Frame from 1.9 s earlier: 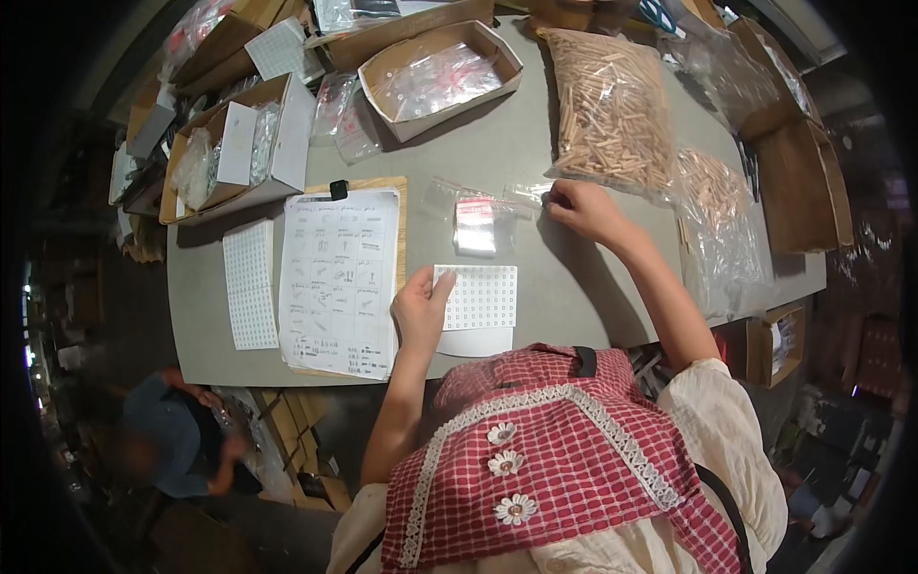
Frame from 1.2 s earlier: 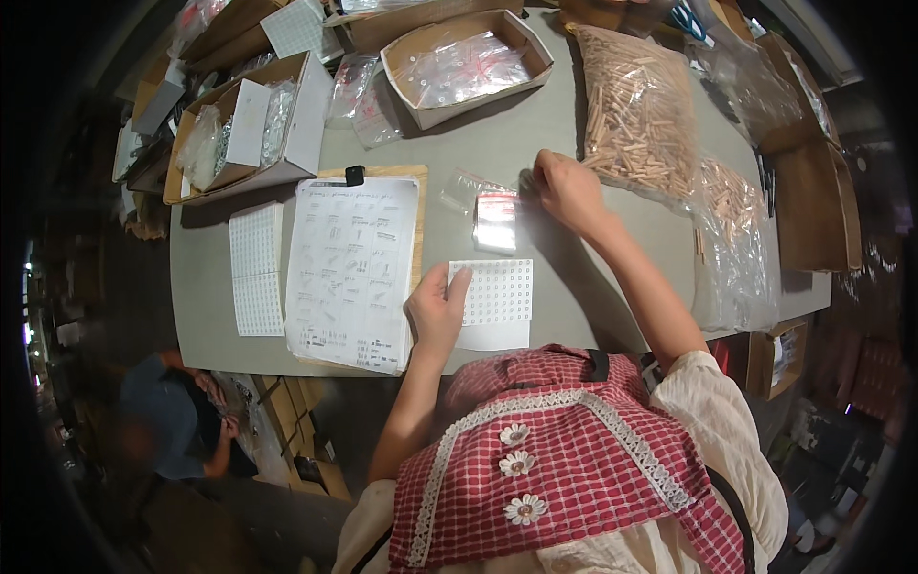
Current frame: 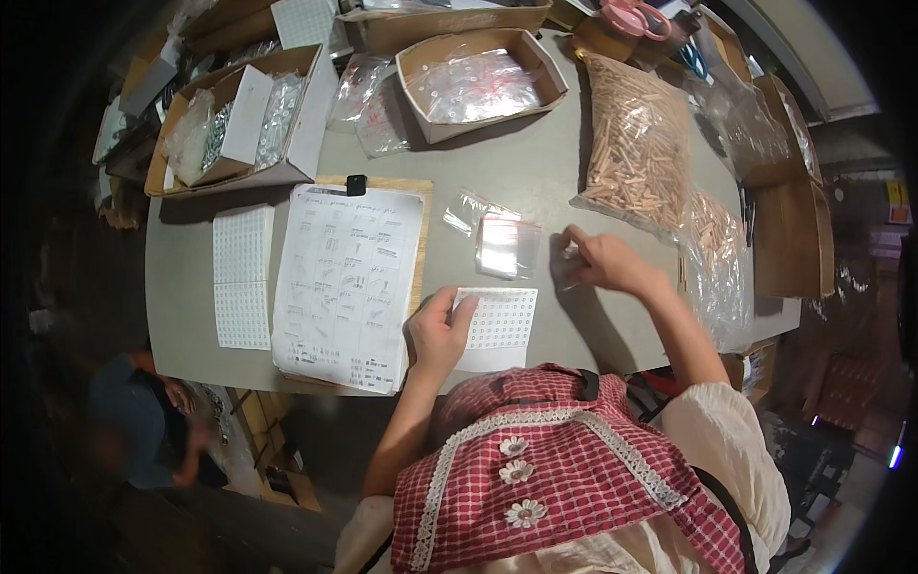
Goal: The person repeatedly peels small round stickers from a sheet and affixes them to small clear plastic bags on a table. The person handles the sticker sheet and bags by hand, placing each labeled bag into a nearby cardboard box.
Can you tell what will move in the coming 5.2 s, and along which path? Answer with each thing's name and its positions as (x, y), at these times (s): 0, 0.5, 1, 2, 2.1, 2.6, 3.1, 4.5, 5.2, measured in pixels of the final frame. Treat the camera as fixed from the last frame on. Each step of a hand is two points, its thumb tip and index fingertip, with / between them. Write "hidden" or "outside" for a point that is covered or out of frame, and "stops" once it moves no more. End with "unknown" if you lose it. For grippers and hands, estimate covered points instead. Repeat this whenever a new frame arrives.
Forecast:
white sticker sheet: (495, 320) (502, 331) (503, 323) (461, 366) (448, 367) (434, 360) (454, 324) stops
small clear zip bag: (568, 255) (518, 93) hidden hidden hidden hidden hidden hidden hidden
small clear zip bag: hidden hidden hidden (522, 249) (522, 249) (522, 249) (522, 249) (527, 221) (575, 243)
left hand: (470, 298)/(461, 296) (480, 308)/(474, 297) (480, 300)/(468, 307) (441, 335)/(434, 344) (427, 335)/(420, 344) (408, 328)/(402, 334) (421, 295)/(416, 307) (420, 295)/(418, 296) (422, 297)/(419, 298)
right hand: (572, 268)/(570, 247) (530, 99)/(536, 93) (527, 299)/(521, 285) (477, 341)/(472, 324) (465, 344)/(457, 326) (445, 342)/(439, 324) (501, 303)/(486, 286) (537, 221)/(544, 210) (576, 242)/(576, 227)

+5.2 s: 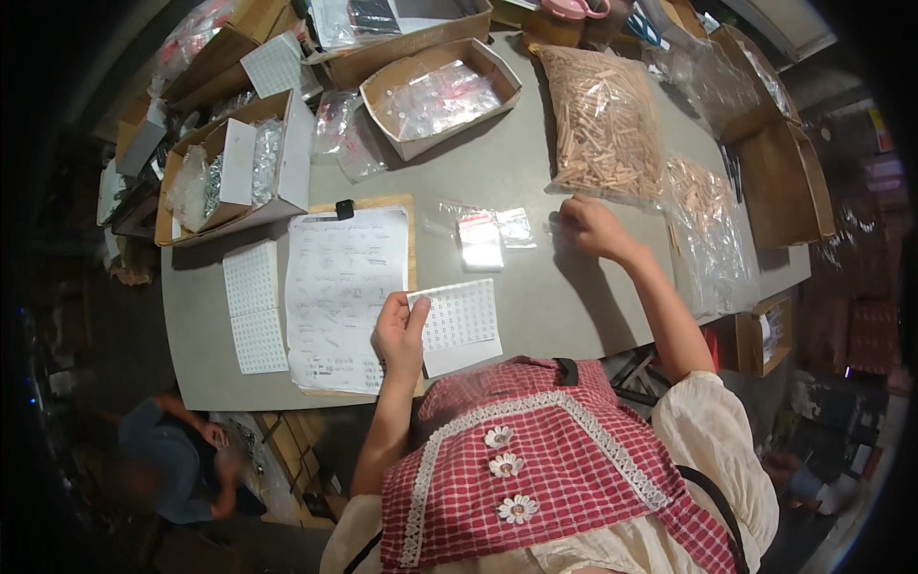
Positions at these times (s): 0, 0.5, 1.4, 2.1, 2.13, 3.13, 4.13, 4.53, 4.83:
white sticker sheet: (455, 317) (456, 305) (480, 321) (466, 313) (464, 313) (446, 306) stops
small clear zip bag: (564, 230) (481, 114) (488, 147) (488, 147) (488, 147) (488, 147) hidden hidden hidden
small clear zip bag: (445, 220) (445, 220) (445, 220) (445, 220) (445, 220) (457, 209) (516, 181) (517, 177) (509, 175)
left hand: (422, 301)/(421, 303) (411, 288)/(412, 293) (447, 279)/(443, 295) (436, 278)/(433, 292) (434, 277)/(431, 291) (411, 277)/(409, 284) stops
right hand: (563, 227)/(561, 213) (473, 101)/(488, 74) (485, 301)/(471, 286) (472, 285)/(457, 271) (470, 285)/(456, 271) (467, 207)/(475, 198) (528, 191)/(529, 185) (528, 184)/(524, 164) (519, 167)/(520, 162)

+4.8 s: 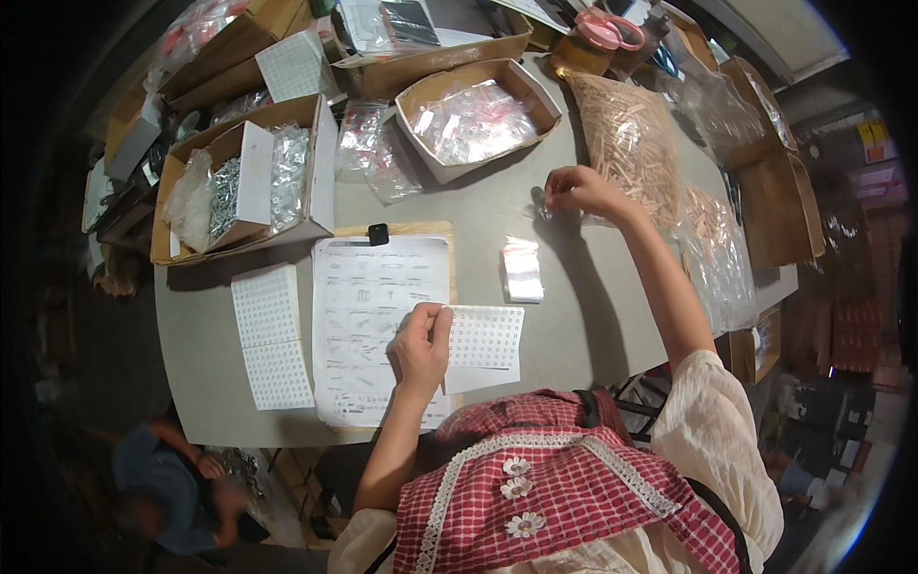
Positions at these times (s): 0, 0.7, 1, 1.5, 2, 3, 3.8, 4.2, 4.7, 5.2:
small clear zip bag: hidden (523, 269) (523, 269) (528, 269) (569, 281) hidden hidden hidden hidden hidden
small clear zip bag: hidden hidden hidden hidden hidden hidden (550, 274) (566, 273) (566, 244) hidden
right hand: (552, 195)/(553, 190) (465, 313)/(450, 295) (467, 318)/(449, 299) (554, 295)/(545, 278) (584, 285)/(583, 275) (477, 295)/(473, 270) (571, 299)/(569, 283) (582, 278)/(583, 266) (575, 224)/(574, 222) (508, 278)/(500, 245)

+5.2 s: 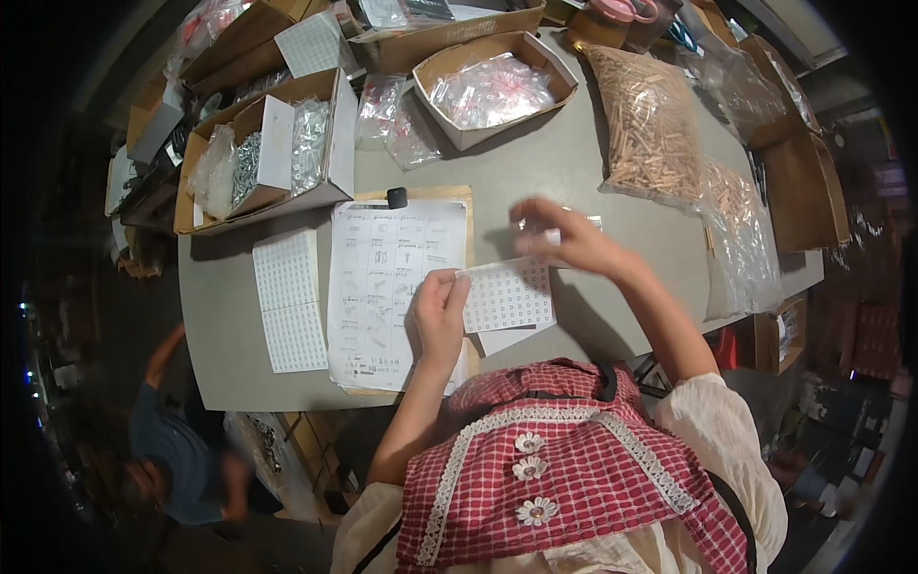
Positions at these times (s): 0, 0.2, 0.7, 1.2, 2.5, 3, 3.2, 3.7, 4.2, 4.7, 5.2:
white sticker sheet: (506, 296) (520, 305) (520, 312) (517, 315) (506, 302) (504, 309) (503, 310) (502, 306) stops
small clear zip bag: hidden hidden hidden hidden hidden (557, 234) (557, 234) (557, 234) (588, 235) (592, 231) (517, 107)
left hand: (465, 280)/(462, 278) (485, 288)/(479, 282) (501, 281)/(501, 281) (491, 284)/(492, 285) (471, 282)/(470, 289) (475, 280)/(473, 290) (475, 282)/(478, 284) (476, 280)/(480, 279) (475, 279)/(477, 279) (472, 278)/(475, 282) (478, 282)/(474, 272)
right hand: (524, 240)/(516, 209) (533, 296)/(534, 267) (554, 292)/(559, 281) (563, 291)/(565, 283) (533, 284)/(532, 264) (550, 292)/(541, 274) (556, 295)/(542, 278) (558, 265)/(555, 258) (612, 240)/(611, 236) (604, 231)/(610, 218) (531, 111)/(528, 99)

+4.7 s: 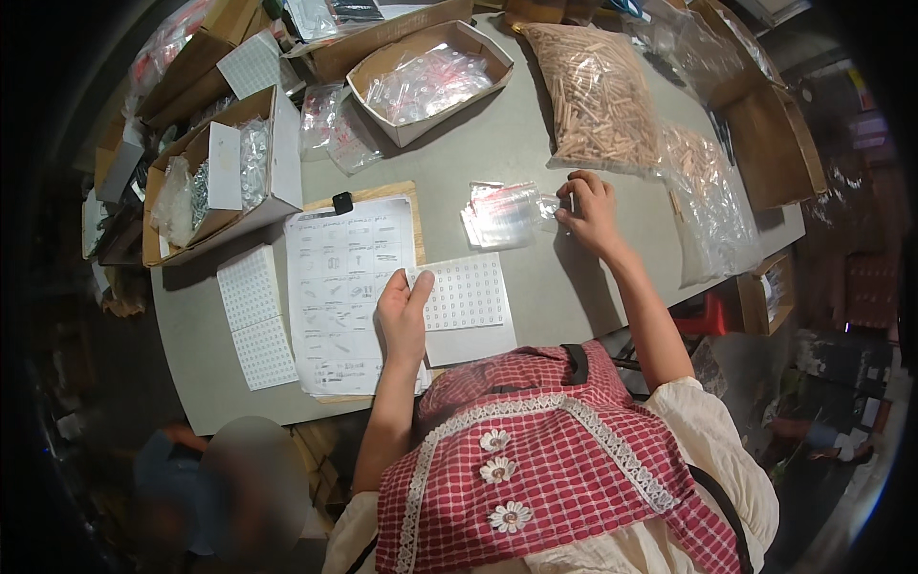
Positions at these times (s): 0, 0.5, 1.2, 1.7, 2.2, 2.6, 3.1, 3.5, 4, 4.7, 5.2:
white sticker sheet: (459, 294) (462, 294) (478, 301) (488, 320) (495, 320) (482, 307) (476, 313) (473, 308) (478, 306) (473, 303) (446, 301)
small clear zip bag: (548, 211) (452, 96) hidden hidden hidden hidden hidden hidden hidden hidden hidden
left hand: (426, 273)/(430, 277) (433, 276)/(429, 267) (450, 285)/(439, 276) (438, 289)/(432, 299) (460, 298)/(455, 300) (454, 283)/(453, 284) (451, 284)/(446, 282) (451, 280)/(445, 282) (454, 282)/(444, 287) (440, 280)/(435, 291) (409, 289)/(405, 311)
right hand: (562, 209)/(567, 195) (466, 97)/(464, 87) (498, 281)/(496, 257) (514, 294)/(515, 292) (514, 299)/(521, 294) (505, 292)/(506, 274) (498, 292)/(498, 278) (491, 288)/(490, 273) (507, 289)/(491, 272) (510, 285)/(498, 274) (536, 196)/(535, 185)

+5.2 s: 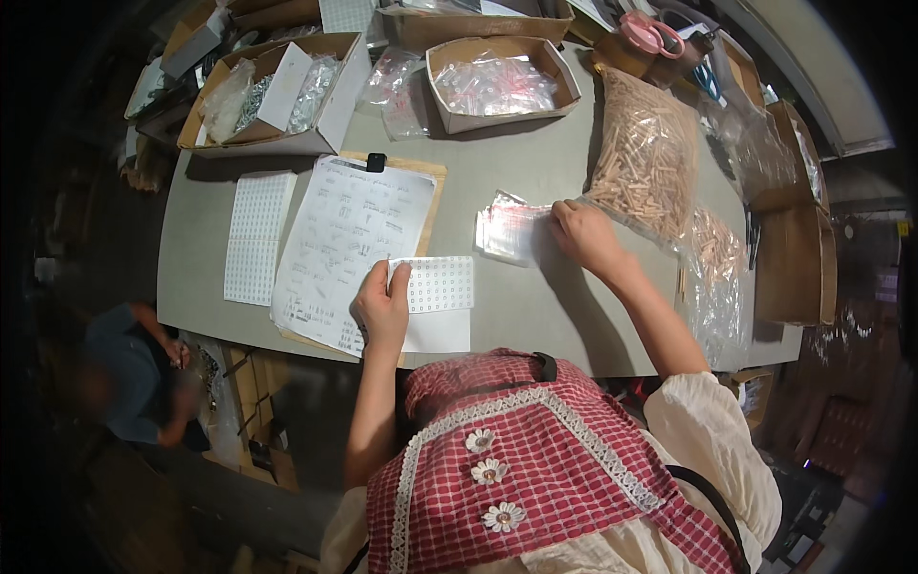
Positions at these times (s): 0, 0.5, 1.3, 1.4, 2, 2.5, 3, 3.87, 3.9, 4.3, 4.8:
white sticker sheet: (433, 288) (430, 295) (428, 290) (427, 289) (431, 287) (462, 286) (476, 298) (425, 287) stops
small clear zip bag: (545, 230) (526, 96) hidden hidden hidden hidden hidden hidden hidden hidden hidden
small clear zip bag: hidden hidden (564, 248) (561, 249) (538, 128) hidden hidden hidden hidden hidden hidden
small clear zip bag: hidden hidden hidden hidden hidden (536, 221) (536, 221) (544, 218) (543, 216) (532, 109) hidden
left hand: (404, 264)/(392, 283) (402, 275)/(395, 284) (397, 269)/(396, 273) (397, 270)/(395, 273) (398, 267)/(397, 277) (437, 266)/(428, 275) (460, 270)/(444, 281) (391, 268)/(383, 289) (392, 268)/(384, 288) (391, 275)/(384, 284) (390, 270)/(388, 276)
right hand: (554, 226)/(557, 215) (536, 96)/(541, 105) (575, 247)/(575, 234) (572, 250)/(571, 235) (549, 129)/(553, 137) (483, 259)/(478, 242) (493, 278)/(481, 259) (553, 219)/(559, 209) (553, 215)/(559, 206) (538, 103)/(542, 107) (549, 239)/(548, 223)

